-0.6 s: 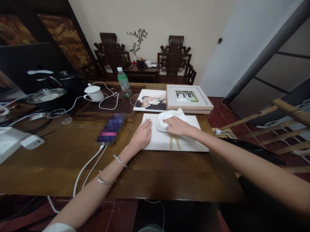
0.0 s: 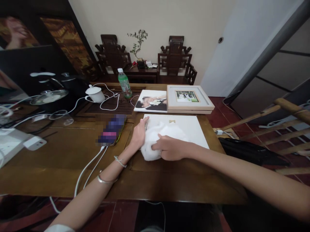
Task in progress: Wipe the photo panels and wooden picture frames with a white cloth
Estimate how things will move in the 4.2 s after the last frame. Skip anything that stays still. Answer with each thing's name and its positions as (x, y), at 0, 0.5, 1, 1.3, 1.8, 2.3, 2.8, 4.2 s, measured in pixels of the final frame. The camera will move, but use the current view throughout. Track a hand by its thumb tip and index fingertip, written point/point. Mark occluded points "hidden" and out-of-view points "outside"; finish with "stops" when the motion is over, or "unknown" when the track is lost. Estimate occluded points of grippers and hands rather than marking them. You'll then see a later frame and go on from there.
white cloth: (161, 139) (168, 119) (164, 117) (195, 118) (201, 138) (194, 119) (204, 134) (201, 142)
left hand: (141, 119)/(149, 118) (152, 131)/(155, 123) stops
right hand: (164, 151)/(161, 156) (160, 119)/(158, 121) (159, 114)/(157, 116) (192, 116)/(190, 116) (208, 156)/(204, 158) (192, 131)/(184, 130) (216, 144)/(218, 146) (208, 163)/(197, 164)

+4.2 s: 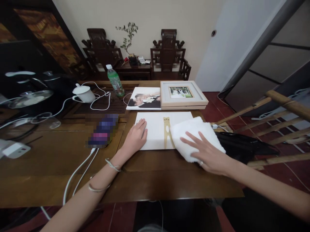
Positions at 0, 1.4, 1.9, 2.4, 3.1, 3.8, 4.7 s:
white cloth: (195, 138) (190, 128) (174, 127) (172, 126) (173, 144) (165, 127) (154, 123)
left hand: (146, 130)/(148, 122) (146, 130)/(148, 123) (146, 130)/(148, 123) (146, 130)/(147, 121) (145, 130)/(148, 121) (144, 130)/(147, 121) (135, 118)/(139, 113)
right hand: (203, 159)/(191, 160) (194, 139)/(189, 139) (171, 143)/(160, 139) (174, 141)/(160, 138) (171, 165)/(157, 162) (161, 145)/(151, 140) (145, 138)/(138, 134)

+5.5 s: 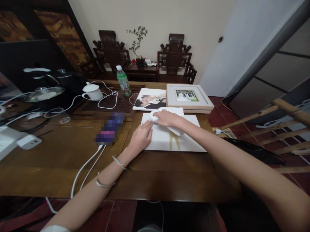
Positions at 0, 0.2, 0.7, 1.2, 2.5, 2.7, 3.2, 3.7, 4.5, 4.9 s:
white cloth: (169, 119) (157, 118) (187, 116) (201, 140) (197, 129) (192, 118) (201, 142) (194, 122) (203, 150) (195, 124)
right hand: (158, 120)/(155, 120) (148, 116)/(143, 117) (183, 114)/(175, 113) (212, 152)/(198, 152) (200, 135)/(192, 136) (192, 125)/(187, 125) (210, 158)/(199, 160) (193, 125)/(189, 127) (215, 165)/(201, 166) (197, 128)/(196, 128)

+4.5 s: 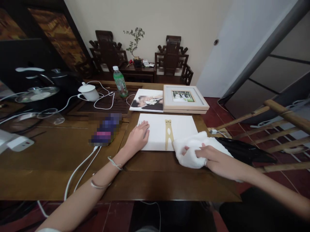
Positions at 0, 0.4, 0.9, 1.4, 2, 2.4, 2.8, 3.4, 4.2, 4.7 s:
white cloth: (198, 149) (190, 124) (195, 141) (190, 129) (176, 140) (173, 132) (171, 123) (170, 137) (173, 145) (165, 119)
left hand: (148, 131)/(151, 128) (148, 130)/(150, 126) (148, 131)/(152, 123) (148, 131)/(152, 124) (148, 131)/(152, 124) (148, 131)/(152, 124) (148, 131)/(151, 124) (148, 131)/(151, 124) (148, 131)/(152, 124) (146, 125)/(149, 119)
right hand: (208, 163)/(196, 165) (192, 128)/(191, 128) (203, 157)/(191, 158) (189, 129)/(184, 131) (175, 157)/(162, 156) (174, 140)/(168, 143) (166, 133)/(158, 130) (173, 147)/(166, 151) (173, 161)/(164, 166) (156, 125)/(150, 124)

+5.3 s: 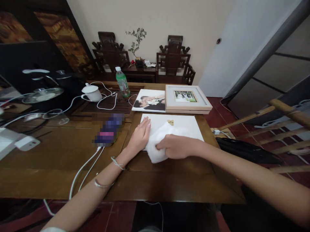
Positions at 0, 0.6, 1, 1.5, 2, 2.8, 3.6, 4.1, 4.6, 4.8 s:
white cloth: (164, 140) (160, 117) (171, 116) (202, 142) (192, 121) (199, 139) (198, 140) (196, 130) (178, 133) (182, 149)
left hand: (150, 125)/(152, 120) (151, 131)/(155, 125) stops
right hand: (170, 151)/(168, 157) (151, 116)/(147, 118) (168, 116)/(164, 116) (210, 157)/(202, 160) (192, 126)/(192, 126) (206, 148)/(204, 150) (204, 155)/(198, 157) (196, 132)/(193, 132) (174, 148)/(165, 147) (184, 164)/(176, 168)

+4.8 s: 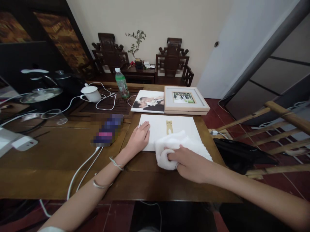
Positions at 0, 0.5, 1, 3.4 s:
white cloth: (179, 149) (171, 124) (170, 138) (216, 153)
bridal photo panel with white back and gold stand: (170, 133) (170, 133) (170, 133) (166, 168)
left hand: (149, 132)/(152, 126) (145, 127)/(149, 121) (147, 128)/(149, 123) (148, 205)/(156, 183)
right hand: (181, 163)/(173, 167) (161, 134)/(154, 133) (183, 148)/(179, 151) (202, 128)/(198, 129)

